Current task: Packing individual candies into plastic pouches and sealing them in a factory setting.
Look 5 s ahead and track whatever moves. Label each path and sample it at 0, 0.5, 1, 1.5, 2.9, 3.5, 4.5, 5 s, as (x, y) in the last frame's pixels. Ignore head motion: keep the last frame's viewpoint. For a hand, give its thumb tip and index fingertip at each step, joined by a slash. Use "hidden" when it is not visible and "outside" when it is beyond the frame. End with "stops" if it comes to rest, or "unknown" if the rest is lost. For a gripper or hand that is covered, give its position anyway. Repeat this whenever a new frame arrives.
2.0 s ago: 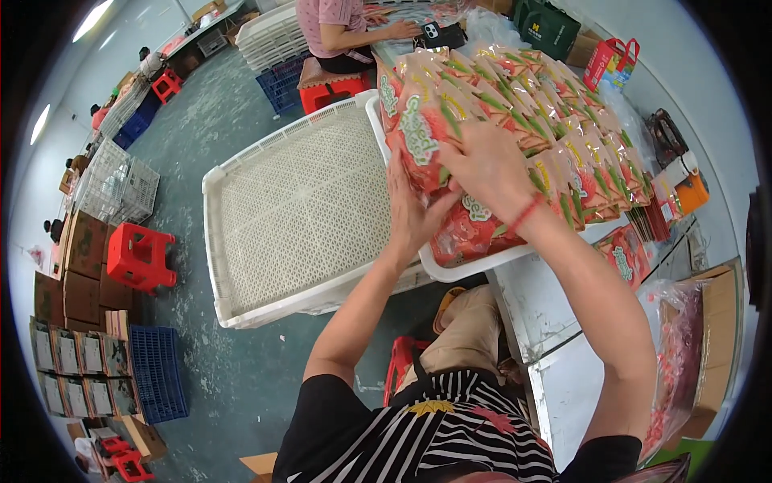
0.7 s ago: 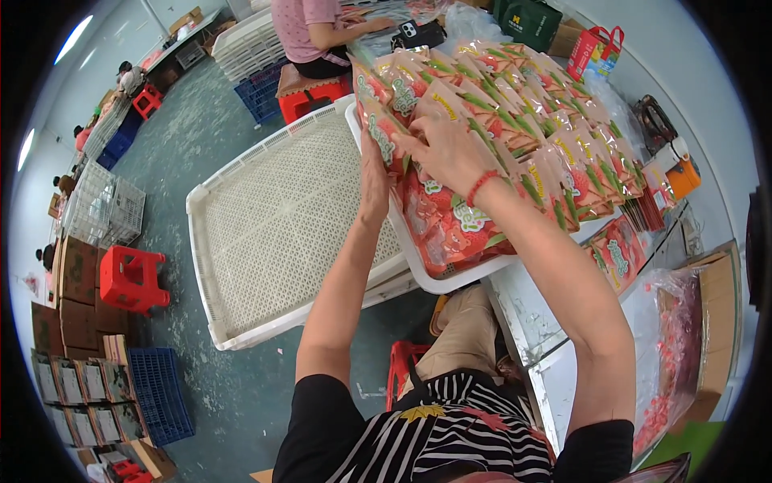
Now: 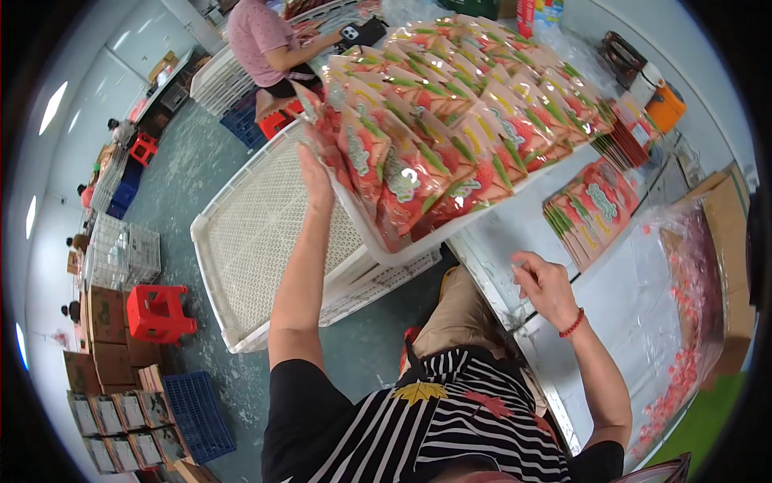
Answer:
red Peeled Fudge pouch: (600, 209) (600, 209) (588, 209) (609, 233) (609, 274) (614, 290) (598, 321) (588, 296)
left hand: (296, 148)/(305, 140) (457, 195)/(450, 166) (567, 214)/(584, 206) (582, 272)/(590, 267) (602, 311)/(615, 300) (603, 338)/(621, 329) (591, 361)/(628, 338) (577, 329)/(605, 284)
right hand: (512, 271)/(510, 261) (532, 310)/(529, 303) (529, 319)/(526, 311) (576, 317)/(573, 307) (605, 330)/(610, 328) (616, 335)/(614, 323) (601, 349)/(597, 338) (680, 269)/(687, 264)

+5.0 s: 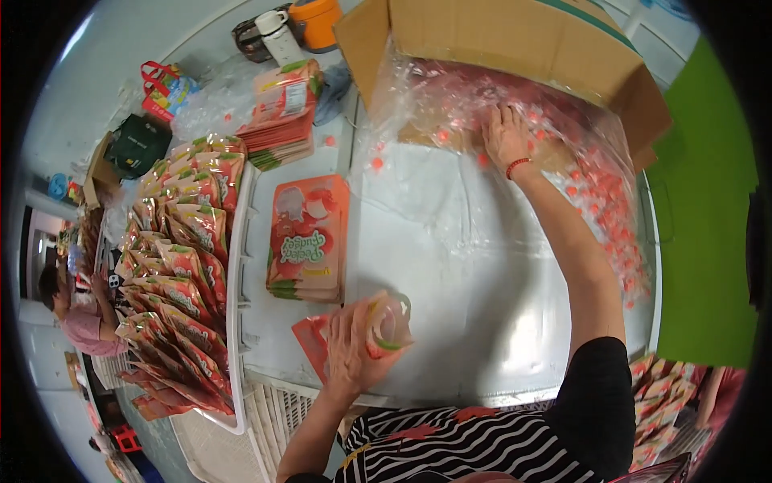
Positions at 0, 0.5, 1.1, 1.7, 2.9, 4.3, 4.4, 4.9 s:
red Peeled Fudge pouch: (356, 336) (343, 345) (350, 335) (351, 335) (362, 320) (314, 361) (314, 365) (311, 369)
handful of wrapped red candies: hidden hidden hidden hidden hidden (447, 263) (441, 274) (436, 304)
heap of wrapped red candies: (573, 175) (472, 129) (515, 131) (494, 134) (528, 174) (543, 180) stops
left hand: (399, 346)/(366, 302) (415, 333)/(375, 291) (413, 331)/(379, 288) (410, 332)/(380, 287) (399, 331)/(375, 285) (352, 366)/(293, 339) (352, 370)/(295, 342) (347, 373)/(292, 347)
right hand: (487, 125)/(490, 110) (484, 142)/(477, 124) (420, 99)/(412, 92) (328, 117)/(322, 113) (548, 87)/(548, 74) (483, 237)/(481, 216) (473, 263)/(466, 243) (475, 306)/(480, 269)

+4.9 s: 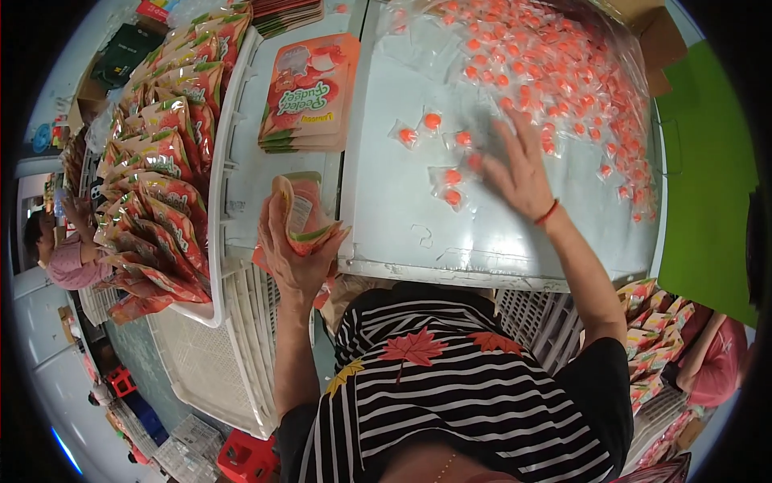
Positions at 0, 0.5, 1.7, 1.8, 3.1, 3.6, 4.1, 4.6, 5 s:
red Peeled Fudge pouch: (299, 223) (298, 227) (298, 213) (296, 214) (301, 207) stops
handful of wrapped red candies: (444, 157) (421, 147) (405, 175) stops
left hand: (340, 233)/(278, 193) (337, 236)/(275, 197) (332, 227)/(272, 185) (330, 228)/(272, 186) (327, 220)/(276, 180) (333, 223)/(275, 180) (330, 221)/(275, 179) (333, 221)/(278, 176) (336, 222)/(280, 178)
right hand: (486, 165)/(494, 123) (411, 174)/(408, 122) (576, 122)/(555, 112) (558, 128)/(536, 120) (482, 61)/(488, 47) (518, 53)/(512, 48) (482, 79)/(475, 65) (498, 77)/(494, 61) (434, 120)/(431, 89)

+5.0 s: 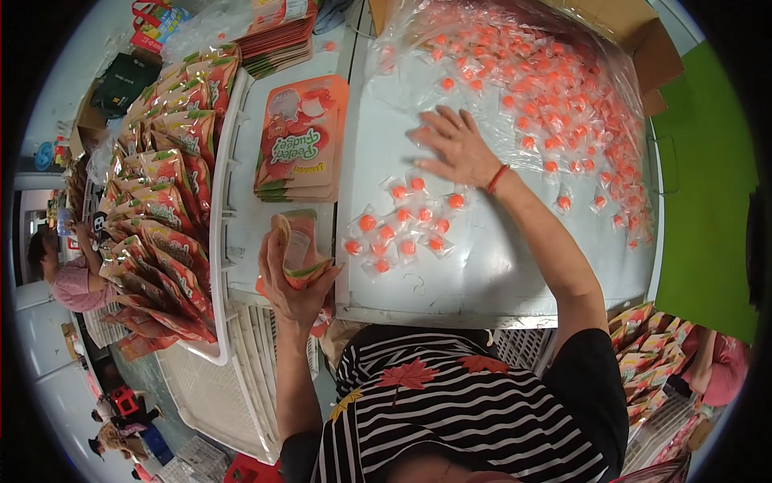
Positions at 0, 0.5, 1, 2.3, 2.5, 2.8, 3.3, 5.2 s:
red Peeled Fudge pouch: (298, 256) (319, 252) (326, 240) (347, 221) (348, 229) (348, 228) (347, 225) (323, 228)
handful of wrapped red candies: (399, 225) (428, 235) (404, 229) (390, 176) (372, 198) (371, 201) (348, 208) hidden
handful of wrapped red candies: hidden (420, 280) (420, 280) (420, 280) (420, 280) (420, 280) (420, 280) (373, 173)
left hand: (331, 270)/(274, 233) (373, 264)/(322, 217) (394, 251)/(357, 192) (408, 227)/(336, 173) (413, 229)/(343, 174) (417, 231)/(350, 173) (413, 220)/(344, 162) (380, 217)/(316, 180)
right hand: (424, 163)/(419, 130) (436, 222)/(442, 194) (409, 223)/(403, 213) (369, 143)/(377, 153) (365, 156)/(376, 171) (362, 160)/(380, 176) (330, 174)/(347, 165) (382, 153)/(378, 151)

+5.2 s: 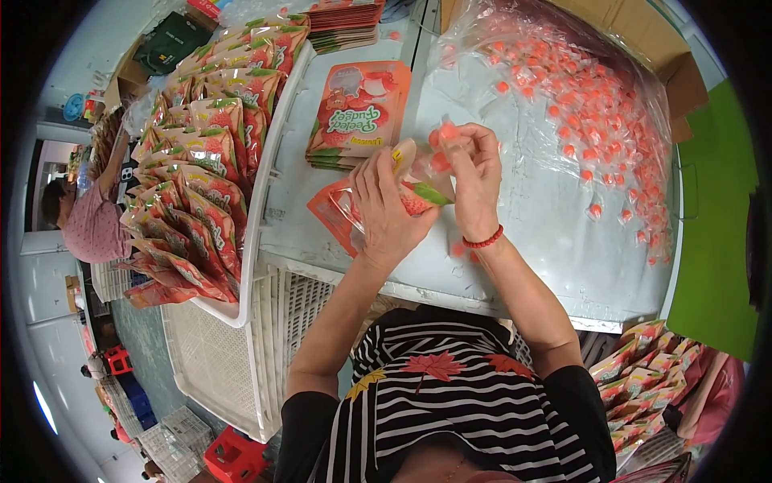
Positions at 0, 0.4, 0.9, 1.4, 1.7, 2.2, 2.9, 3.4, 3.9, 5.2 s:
red Peeled Fudge pouch: (380, 197) (384, 202) (353, 180) (324, 217) (337, 212) (390, 186) (390, 198) (411, 166) (422, 226) (405, 227)
handful of wrapped red candies: (444, 147) (428, 184) hidden hidden hidden hidden hidden hidden hidden hidden
handful of wrapped red candies: (464, 251) (464, 251) (464, 251) (473, 186) (454, 162) (484, 157) (421, 179) hidden hidden hidden
left hand: (432, 198)/(385, 148) (447, 200)/(413, 151) (406, 198)/(303, 157) (368, 228)/(261, 210) (385, 228)/(274, 202) (443, 210)/(366, 155) (452, 197)/(395, 147) (459, 189)/(387, 131) (387, 157)/(402, 168) (380, 196)/(389, 187)
right hand: (451, 134)/(446, 132) (426, 170)/(420, 160) (500, 219)/(518, 180) (450, 195)/(490, 150) (443, 167)/(447, 146) (463, 146)/(463, 148) (412, 176)/(417, 165) (419, 198)/(420, 177) (446, 212)/(445, 197) (440, 199)/(446, 178)

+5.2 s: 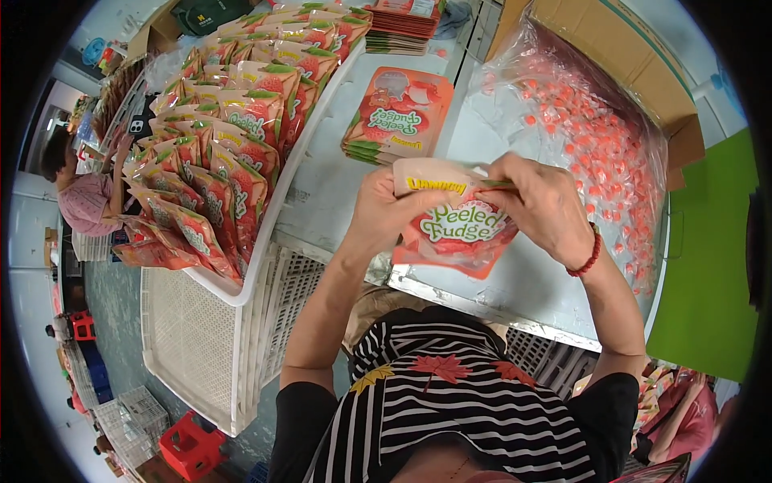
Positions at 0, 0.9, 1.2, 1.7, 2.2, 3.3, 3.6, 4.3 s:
red Peeled Fudge pouch: (454, 219) (450, 220) (430, 221) (408, 221) (413, 151) (206, 167) (202, 162) (226, 147)
filled red candy pouch: hidden (229, 215) (229, 215) (229, 215) (229, 215) (229, 215) (245, 208) (252, 180)
left hand: (436, 186)/(444, 181) (447, 195)/(448, 187) (430, 183)/(431, 182) (398, 176)/(400, 181) (258, 172)/(230, 145) (228, 211)/(212, 199) (223, 167)/(200, 133) (222, 154)/(208, 124)
right hand: (488, 199)/(498, 182) (471, 207)/(485, 197) (457, 202)/(480, 196) (439, 208)/(461, 200) (447, 149)/(452, 145) (210, 151)/(229, 132) (279, 193)/(300, 189) (264, 174)/(266, 151)

